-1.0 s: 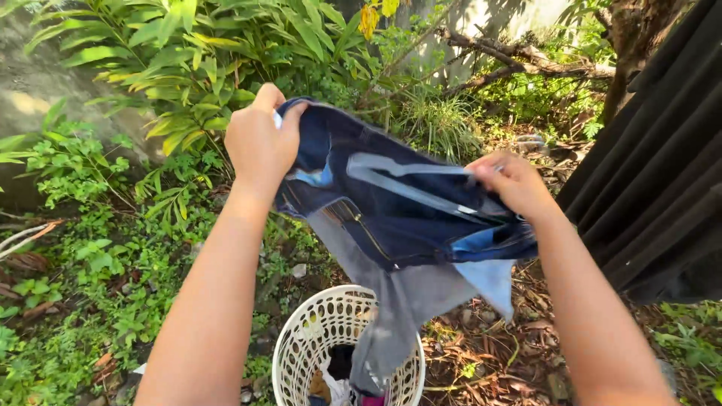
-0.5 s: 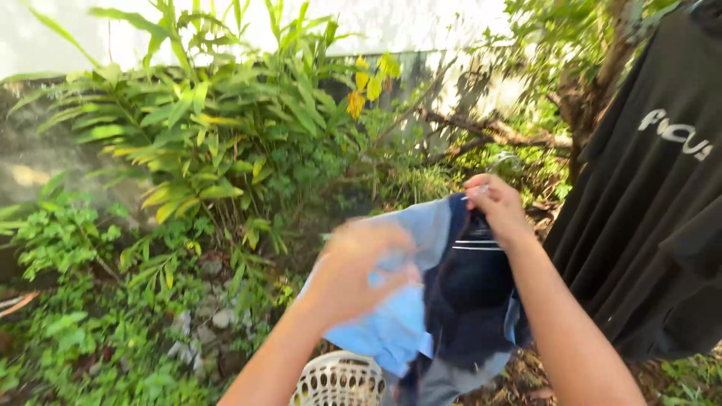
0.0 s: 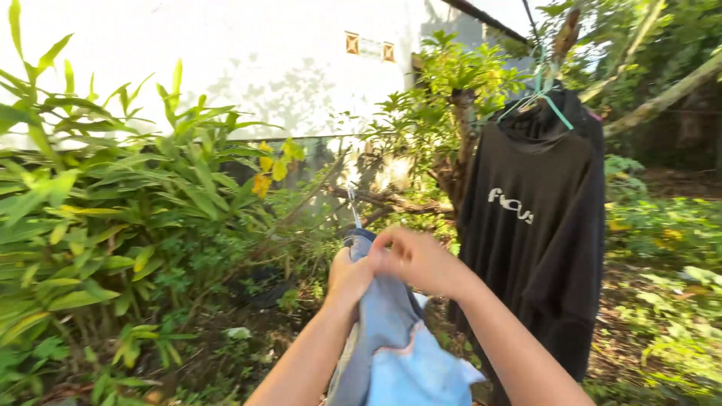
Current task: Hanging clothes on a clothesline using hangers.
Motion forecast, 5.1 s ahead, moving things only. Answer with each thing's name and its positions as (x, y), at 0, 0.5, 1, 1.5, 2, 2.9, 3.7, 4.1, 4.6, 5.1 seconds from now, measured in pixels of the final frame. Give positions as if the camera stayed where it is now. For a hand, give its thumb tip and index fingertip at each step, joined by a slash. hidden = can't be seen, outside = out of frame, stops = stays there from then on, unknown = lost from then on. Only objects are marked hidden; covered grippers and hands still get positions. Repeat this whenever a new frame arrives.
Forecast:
inside-out blue jeans: (393, 338) (441, 239) (519, 169) (488, 214) (463, 230) (468, 219) (464, 233) (472, 235) (478, 253) outside
pale gray clothes hanger: (357, 220) (411, 123) (482, 29) (463, 96) (463, 96) (463, 96) (463, 96) (463, 96) (463, 96) hidden
left hand: (372, 263)/(368, 258) (473, 173)/(457, 164) (456, 151)/(447, 125) (421, 124)/(423, 110) (431, 141)/(428, 132) (433, 130)/(413, 128) (431, 153)/(406, 134) (419, 142)/(411, 138) (406, 179)/(392, 160) (367, 261)/(348, 239)
right hand: (375, 258)/(379, 240) (494, 182)/(491, 160) (585, 85)/(598, 68) (567, 149)/(557, 141) (515, 116)/(507, 110) (494, 115)/(505, 101) (483, 129)/(482, 131) (478, 127)/(486, 130) (492, 134)/(506, 109) (455, 291)/(460, 270)

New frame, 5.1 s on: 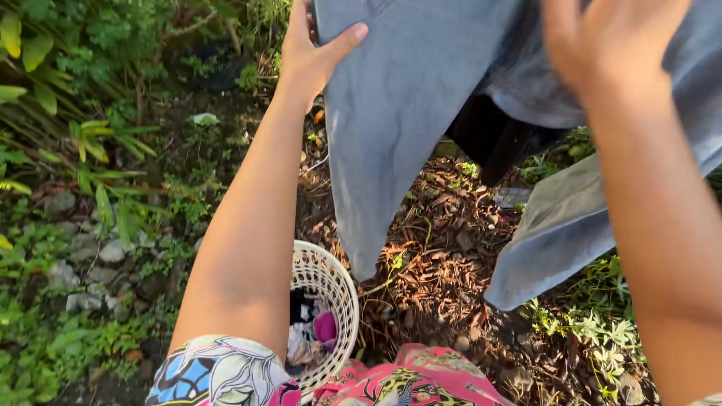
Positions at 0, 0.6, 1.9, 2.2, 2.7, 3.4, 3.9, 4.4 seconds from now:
white plastic laundry basket: (302, 319) (302, 319) (301, 320) (303, 324) (317, 316) (305, 324) (295, 321) (295, 321)
bunch of pink and black bras: (324, 326) (324, 326) (324, 326) (324, 326) (317, 350) (325, 347) (288, 378) (244, 390)
left hand: (361, 36)/(325, 1) (266, 345)/(248, 336) (319, 372)/(314, 369) (331, 365)/(319, 364) (339, 366)/(331, 367) (332, 356)/(320, 354) (273, 373)/(291, 375) (243, 395)/(244, 384)
right hand: (504, 61)/(519, 25) (375, 325)/(367, 311) (335, 342)/(328, 326) (323, 344)/(305, 320) (316, 350)/(318, 340) (327, 347)/(321, 337) (294, 379)/(287, 377) outside/(230, 361)

